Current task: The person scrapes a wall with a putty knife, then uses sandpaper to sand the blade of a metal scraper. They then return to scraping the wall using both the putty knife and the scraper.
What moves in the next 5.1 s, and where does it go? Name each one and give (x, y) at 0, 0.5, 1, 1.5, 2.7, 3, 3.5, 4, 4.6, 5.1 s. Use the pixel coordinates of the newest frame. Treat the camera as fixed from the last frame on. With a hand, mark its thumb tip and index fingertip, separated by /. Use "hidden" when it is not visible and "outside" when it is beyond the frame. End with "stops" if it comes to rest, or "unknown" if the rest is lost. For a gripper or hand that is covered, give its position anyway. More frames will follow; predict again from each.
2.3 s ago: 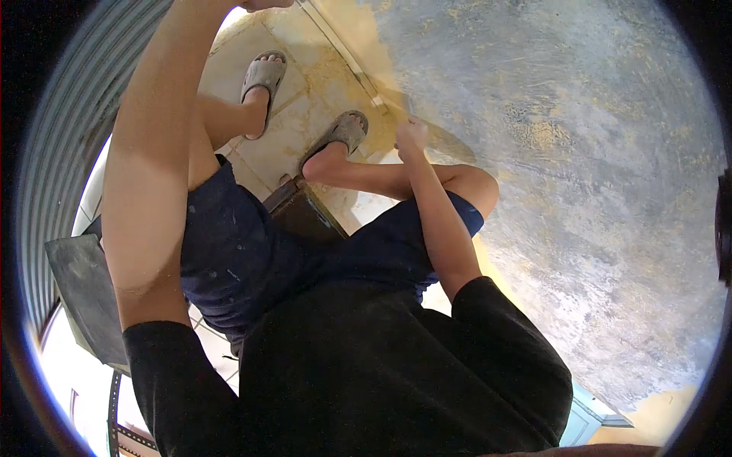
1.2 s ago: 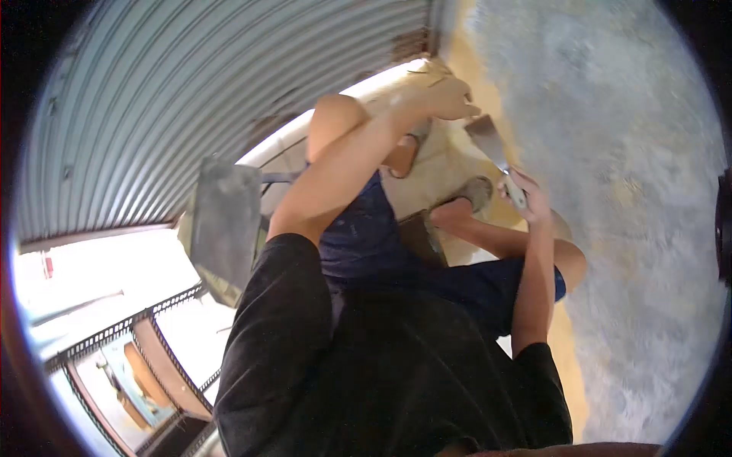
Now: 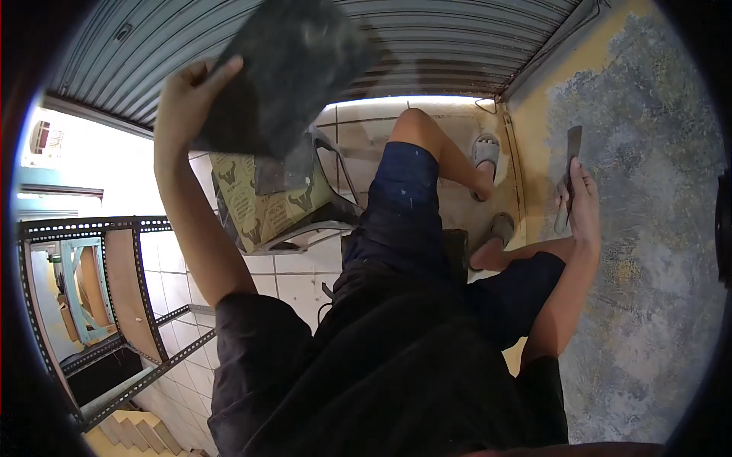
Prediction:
white-handled metal scraper: (571, 171) (552, 167) (511, 182) (518, 184) (523, 192) (526, 188) (527, 187) (513, 202) (517, 201) (527, 195)
large dark sandpaper sheet: (286, 74) (486, 105) (489, 157) (491, 171) (493, 180) (494, 181) (488, 180) (489, 187) stops
left hand: (239, 64)/(228, 85) (474, 95)/(463, 99) (481, 137)/(492, 142) (482, 142)/(494, 154) (487, 140)/(503, 158) (487, 140)/(503, 158) (483, 143)/(499, 160) (482, 145)/(496, 162) (486, 154)/(498, 172) (486, 155)/(499, 173)
right hand: (570, 160)/(563, 177) (550, 159)/(554, 148) (506, 176)/(507, 161) (502, 173)/(508, 151) (505, 169)/(514, 192) (512, 165)/(519, 187) (511, 164)/(518, 188) (502, 176)/(511, 197) (507, 177)/(516, 198) (510, 175)/(518, 198)

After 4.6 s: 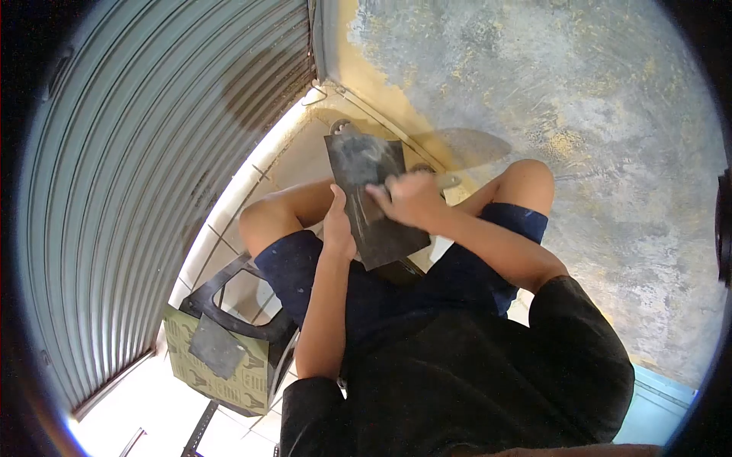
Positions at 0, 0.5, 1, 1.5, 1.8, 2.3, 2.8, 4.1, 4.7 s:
white-handled metal scraper: (403, 194) (407, 177) (403, 197) (402, 178) (421, 134) (391, 179) (384, 192) (393, 175) (395, 170)
large dark sandpaper sheet: (374, 199) (369, 199) (375, 201) (370, 202) (372, 196) (363, 193) (351, 184) (358, 189) (359, 190)
left hand: (335, 185)/(362, 183) (336, 185)/(365, 183) (338, 185)/(365, 184) (334, 186)/(362, 185) (333, 182)/(359, 178) (317, 181)/(345, 173) (314, 177)/(342, 170) (327, 181)/(347, 184) (328, 183)/(350, 186)
right hand: (373, 186)/(400, 190) (374, 178)/(402, 187) (371, 188)/(398, 192) (371, 170)/(398, 177) (413, 118)/(423, 137) (400, 181)/(372, 169) (369, 211)/(350, 191) (363, 179)/(395, 176) (363, 179)/(394, 174)

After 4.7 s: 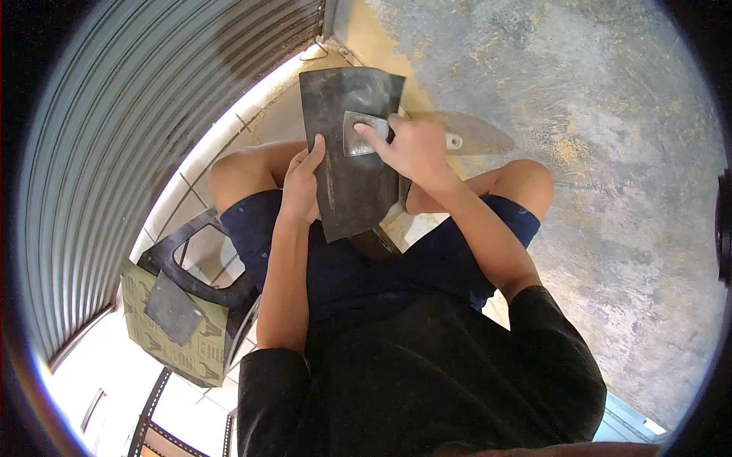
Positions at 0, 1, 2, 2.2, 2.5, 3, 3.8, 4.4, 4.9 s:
white-handled metal scraper: (395, 137) (392, 145) (577, 187) (524, 210) (476, 216) (460, 225) (477, 204) (468, 210) (480, 175)
large dark sandpaper sheet: (352, 152) (359, 157) (506, 153) (424, 183) (424, 186) (411, 190) (415, 188) (420, 189) (418, 203)
left hand: (319, 138)/(342, 146) (322, 134)/(345, 145) (446, 103)/(446, 120) (401, 141)/(400, 149) (400, 151)/(393, 151) (408, 217)/(400, 216) (406, 215)/(397, 215) (394, 203)/(382, 191) (388, 218)/(378, 198)
right hand: (358, 141)/(392, 142) (359, 137)/(388, 132) (591, 159)/(584, 140) (509, 202)/(519, 173) (456, 229)/(460, 195) (441, 234)/(440, 204) (455, 212)/(451, 192) (445, 229)/(441, 209) (464, 178)/(471, 155)

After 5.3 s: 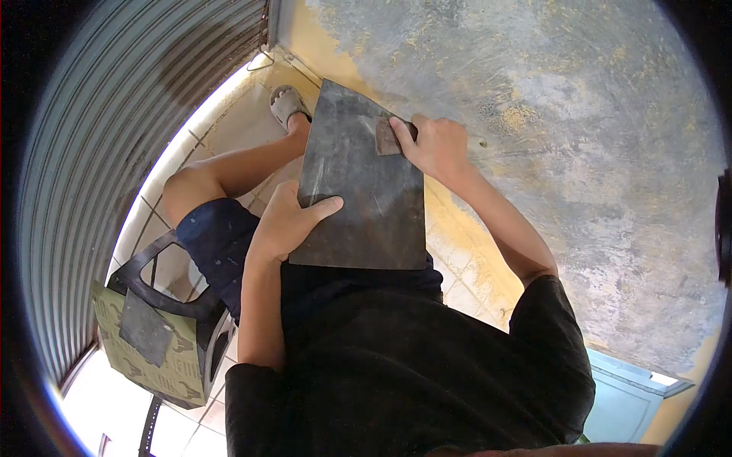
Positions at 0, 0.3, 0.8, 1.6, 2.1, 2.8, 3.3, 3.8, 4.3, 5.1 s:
white-handled metal scraper: (421, 138) (419, 140) (419, 151) (426, 147) (422, 172) (429, 170) (424, 195) (425, 194) (425, 174) (435, 169)
right hand: (395, 123)/(421, 136) (389, 129)/(415, 139) (390, 135)/(419, 144) (390, 137)/(417, 147) (391, 155)/(417, 166) (396, 160)/(424, 170) (393, 177)/(422, 184) (396, 176)/(425, 185) (393, 164)/(421, 174) (401, 162)/(428, 176)

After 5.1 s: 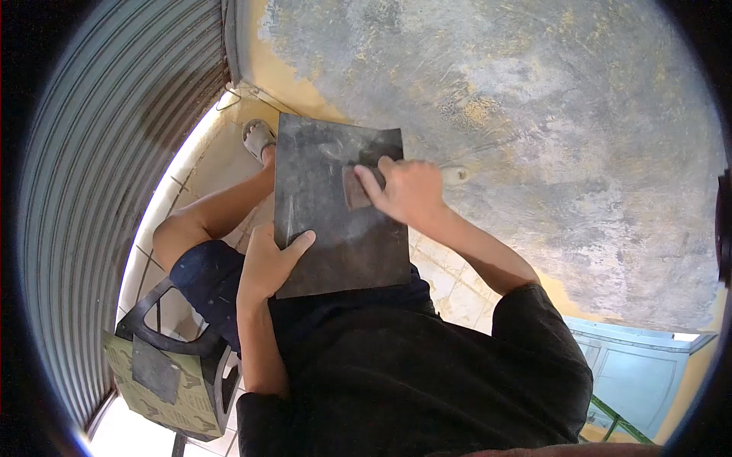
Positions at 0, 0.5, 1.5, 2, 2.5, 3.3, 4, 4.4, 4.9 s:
white-handled metal scraper: (396, 182) (395, 184) (391, 177) (406, 185) (404, 210) (419, 191) (413, 192) (415, 188) (399, 213)
left hand: (311, 232)/(302, 230) (311, 232)/(302, 230) (312, 235)/(297, 234) (320, 241)/(309, 228) (324, 240)/(316, 235) (322, 239)/(315, 232) (321, 236)/(313, 228) (320, 235)/(310, 230) (315, 236)/(307, 226)
right hand: (360, 181)/(391, 189) (361, 179)/(390, 187) (355, 174)/(386, 180) (368, 183)/(392, 188) (369, 202)/(394, 203) (381, 189)/(408, 174) (378, 189)/(406, 175) (375, 190)/(405, 174) (362, 210)/(392, 192)

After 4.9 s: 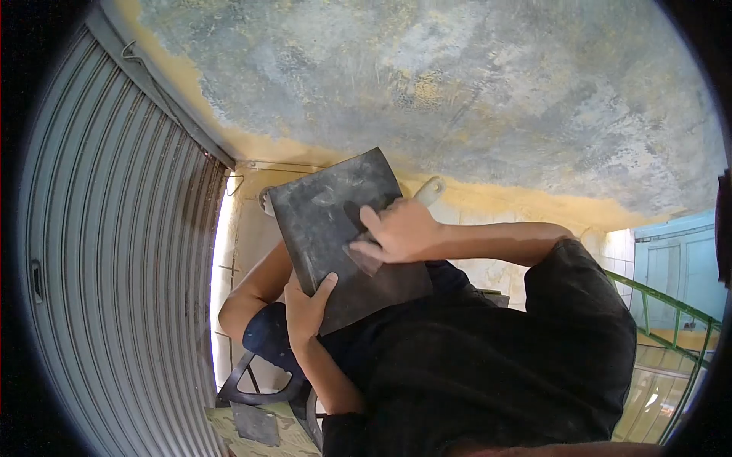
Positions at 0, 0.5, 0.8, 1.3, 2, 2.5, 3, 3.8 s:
white-handled metal scraper: (391, 226) (386, 193) (385, 191) (391, 212) (386, 201) (384, 227) (385, 185) (388, 187)
large dark sandpaper sheet: (347, 238) (350, 247) (350, 247) (352, 248) (352, 251) (348, 245) (351, 250) (360, 254)
right hand: (357, 239)/(377, 211) (350, 208)/(374, 184) (352, 213)/(374, 187) (352, 224)/(373, 197) (349, 219)/(371, 191) (353, 237)/(371, 207) (348, 203)/(372, 178) (351, 209)/(375, 183)

